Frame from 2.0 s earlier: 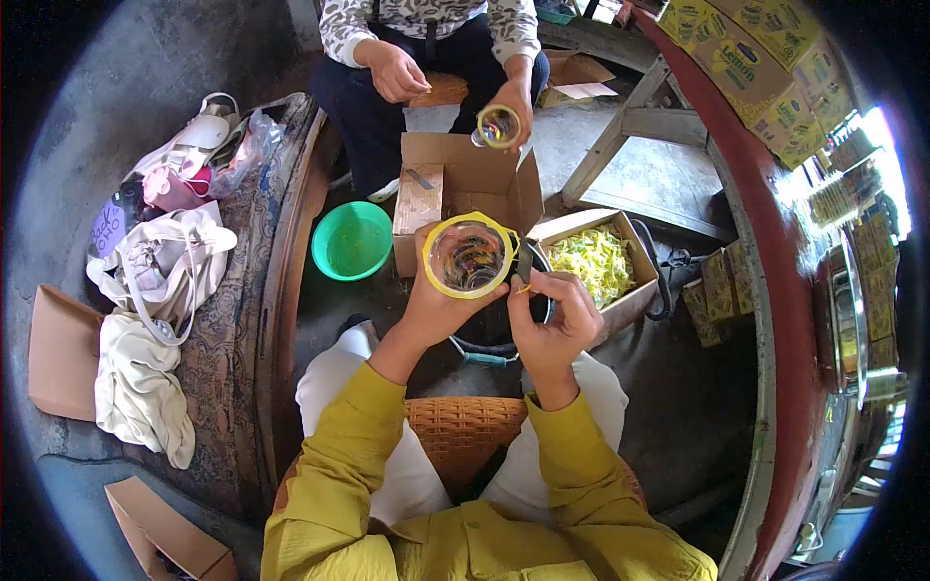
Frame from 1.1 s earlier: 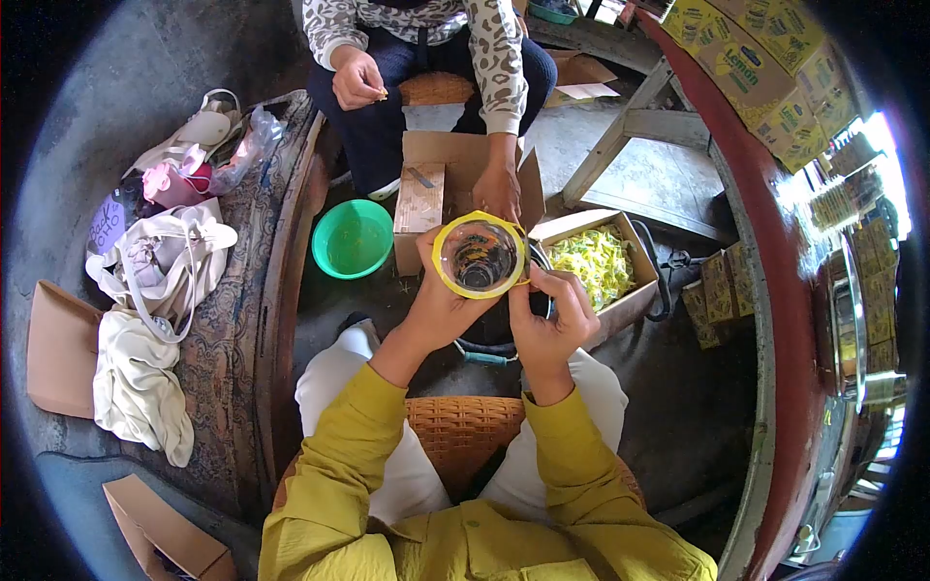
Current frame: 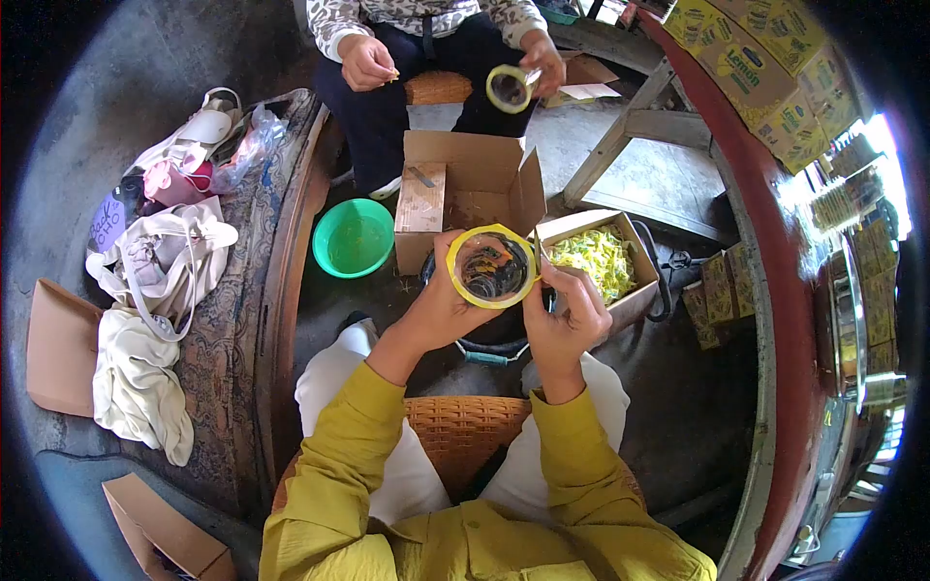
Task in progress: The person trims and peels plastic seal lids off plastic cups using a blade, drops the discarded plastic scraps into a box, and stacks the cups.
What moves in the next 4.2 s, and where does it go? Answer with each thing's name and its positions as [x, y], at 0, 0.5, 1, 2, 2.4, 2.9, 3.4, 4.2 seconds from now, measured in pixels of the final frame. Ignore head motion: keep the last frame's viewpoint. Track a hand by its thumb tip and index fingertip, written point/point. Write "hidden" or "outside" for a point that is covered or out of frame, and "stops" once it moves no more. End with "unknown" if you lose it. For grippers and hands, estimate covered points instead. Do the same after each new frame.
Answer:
left hand: [512, 303]/[479, 237] [510, 301]/[485, 230] [504, 292]/[471, 226] [508, 296]/[482, 235] [510, 306]/[495, 235] [508, 300]/[493, 235] [503, 324]/[505, 251] [493, 302]/[481, 232]

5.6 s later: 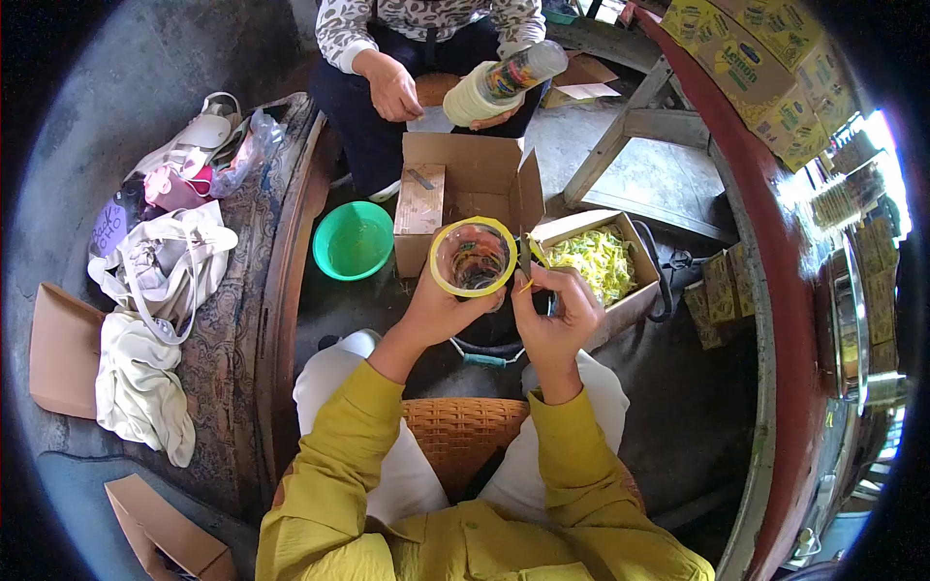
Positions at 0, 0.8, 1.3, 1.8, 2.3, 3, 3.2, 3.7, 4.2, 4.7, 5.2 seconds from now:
clear printed plastic cup with yellow rim: [474, 259] [481, 274] [480, 287] [476, 268] [471, 261] [475, 261] [483, 268] [489, 290] [487, 269] [489, 265] [493, 281]
left hand: [501, 294]/[479, 232] [501, 313]/[496, 251] [486, 329]/[496, 270] [482, 302]/[481, 240] [496, 297]/[481, 234] [497, 296]/[484, 236] [500, 306]/[496, 246] [495, 331]/[505, 266] [493, 298]/[491, 235] [504, 300]/[496, 240] [507, 317]/[506, 258]

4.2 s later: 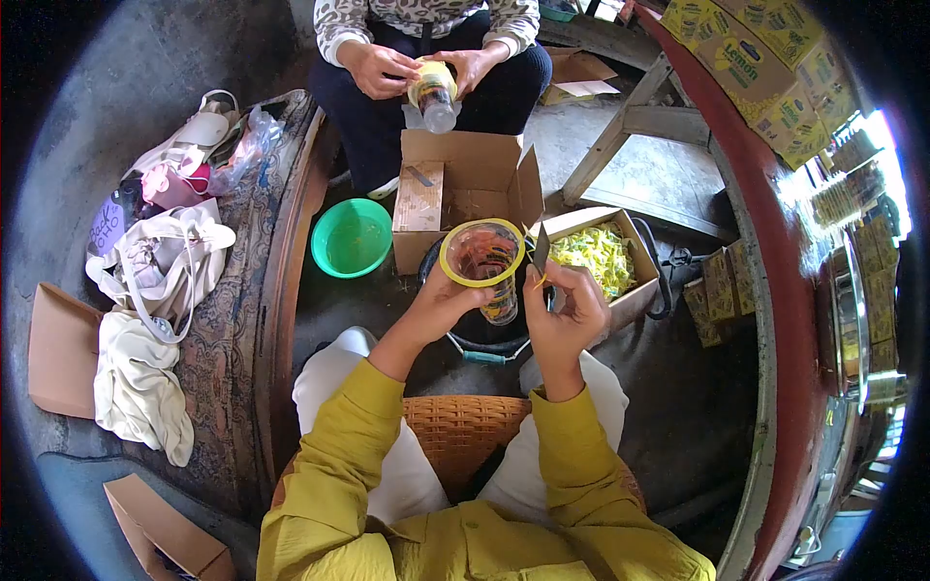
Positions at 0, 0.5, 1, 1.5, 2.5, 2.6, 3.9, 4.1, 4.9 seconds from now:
clear printed plastic cup with yellow rim: [487, 266] [488, 262] [493, 278] [479, 273] [459, 258] [456, 249] [502, 243] [537, 206] [487, 271]
small metal blade: [541, 250] [533, 256] [538, 249] [525, 259] [608, 239] [609, 243] [616, 301] [608, 302] [603, 298]
thin yellow plastic seal scrap: [541, 280] [532, 284] [540, 278] [530, 286] [608, 236] hidden hidden hidden hidden
left hand: [493, 295]/[491, 231] [504, 297]/[496, 237] [507, 314]/[506, 254] [488, 294]/[491, 239] [466, 277]/[453, 228] [461, 273]/[446, 225] [463, 214]/[467, 174] [521, 210]/[494, 148] [467, 290]/[455, 248]
right hand: [533, 272]/[545, 265] [529, 274]/[539, 265] [535, 271]/[543, 261] [527, 277]/[535, 271] [603, 245]/[611, 233] [599, 254]/[608, 231] [617, 311]/[624, 295] [611, 310]/[617, 293] [602, 299]/[614, 293]

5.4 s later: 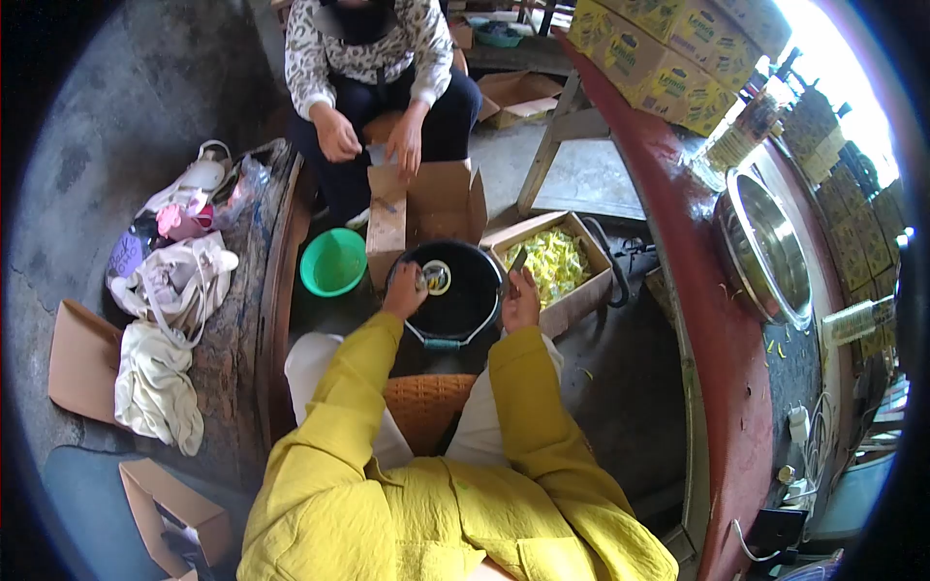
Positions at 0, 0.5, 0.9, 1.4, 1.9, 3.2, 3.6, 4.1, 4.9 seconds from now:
clear printed plastic cup with yellow rim: [432, 277] [439, 298] [504, 156] [758, 33] [776, 90] [777, 102] stops
small metal blade: [516, 267] [510, 268] [533, 271] [510, 279] hidden [515, 284] [614, 234] [794, 236] [769, 243]
left hand: [425, 289]/[420, 271] [430, 296]/[420, 285] [472, 155]/[463, 155] [785, 22]/outside [796, 93]/[783, 55] [735, 115]/[719, 48] [365, 256]/[382, 257] [382, 280]/[392, 287] [373, 286]/[381, 291]
right hand: [512, 274]/[522, 267] [509, 273]/[520, 266] [529, 278]/[539, 272] [510, 282]/[519, 272] [509, 281]/[515, 269] [513, 285]/[526, 274] [599, 266]/[617, 254] [789, 246]/[796, 220] [778, 279]/[779, 244]

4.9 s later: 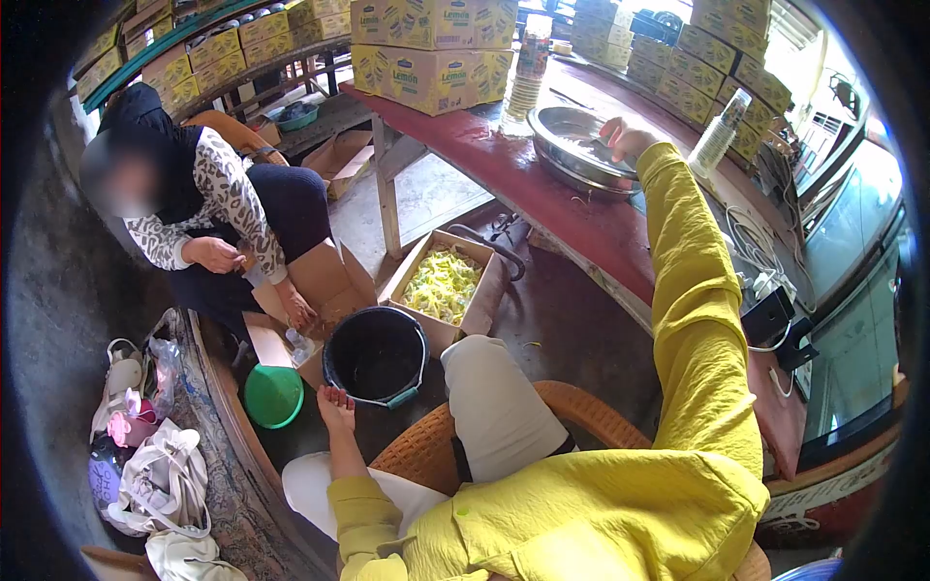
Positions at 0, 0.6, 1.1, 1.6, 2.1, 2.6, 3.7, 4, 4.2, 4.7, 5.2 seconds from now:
small metal blade: [593, 142] [617, 142] [519, 204] [419, 274] [345, 330] [365, 340] [378, 301] [367, 274] [360, 284] [345, 325] [341, 330]
plastic cup with yellow Lemon lid: hidden hidden hidden hidden [303, 345] [309, 347] [307, 346] [315, 331] [315, 333] [327, 342] [332, 342]
left hand: [318, 385]/[327, 386] [321, 384]/[329, 387] [313, 382]/[319, 384] [308, 367]/[306, 373] [304, 353]/[295, 346] [304, 345]/[299, 341] [319, 358]/[310, 336] [335, 339]/[313, 321] [334, 333]/[316, 326] [341, 349]/[318, 327] [342, 350]/[324, 328]
right hand: [617, 161]/[603, 137] [613, 136]/[599, 101] [611, 120]/[598, 105] [421, 158]/[411, 140] [356, 339]/[346, 321] [373, 347]/[363, 328] [378, 301]/[378, 290] [364, 274]/[369, 265] [361, 291]/[362, 273] [349, 327]/[335, 319] [351, 334]/[335, 327]

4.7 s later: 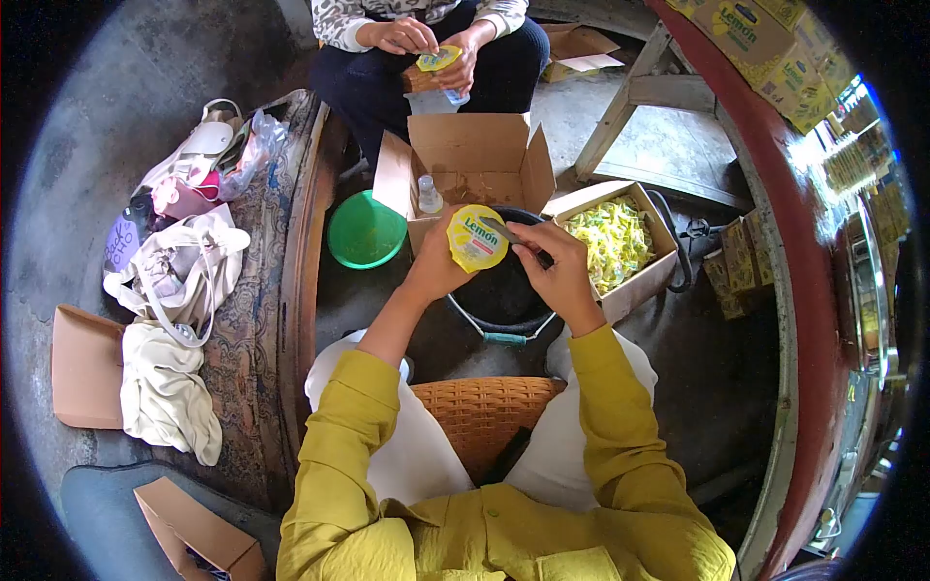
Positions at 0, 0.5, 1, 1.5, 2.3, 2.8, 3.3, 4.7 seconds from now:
small metal blade: [520, 241] [512, 246] [501, 248] [516, 239] [531, 230] [526, 229] [523, 243] [507, 249]
plastic cup with yellow Lemon lid: [477, 240] [482, 244] [484, 247] [462, 231] [484, 241] [480, 245] [491, 246] [496, 248]
left hand: [488, 260]/[478, 215] [489, 260]/[484, 220] [490, 263]/[488, 220] [483, 250]/[466, 211] [508, 264]/[478, 219] stops
right hand: [523, 247]/[513, 225] [520, 259]/[508, 237] [516, 265]/[499, 244] [540, 252]/[524, 235] [541, 242]/[532, 220] [537, 241]/[529, 220] [530, 251]/[519, 230] [526, 263]/[513, 251]

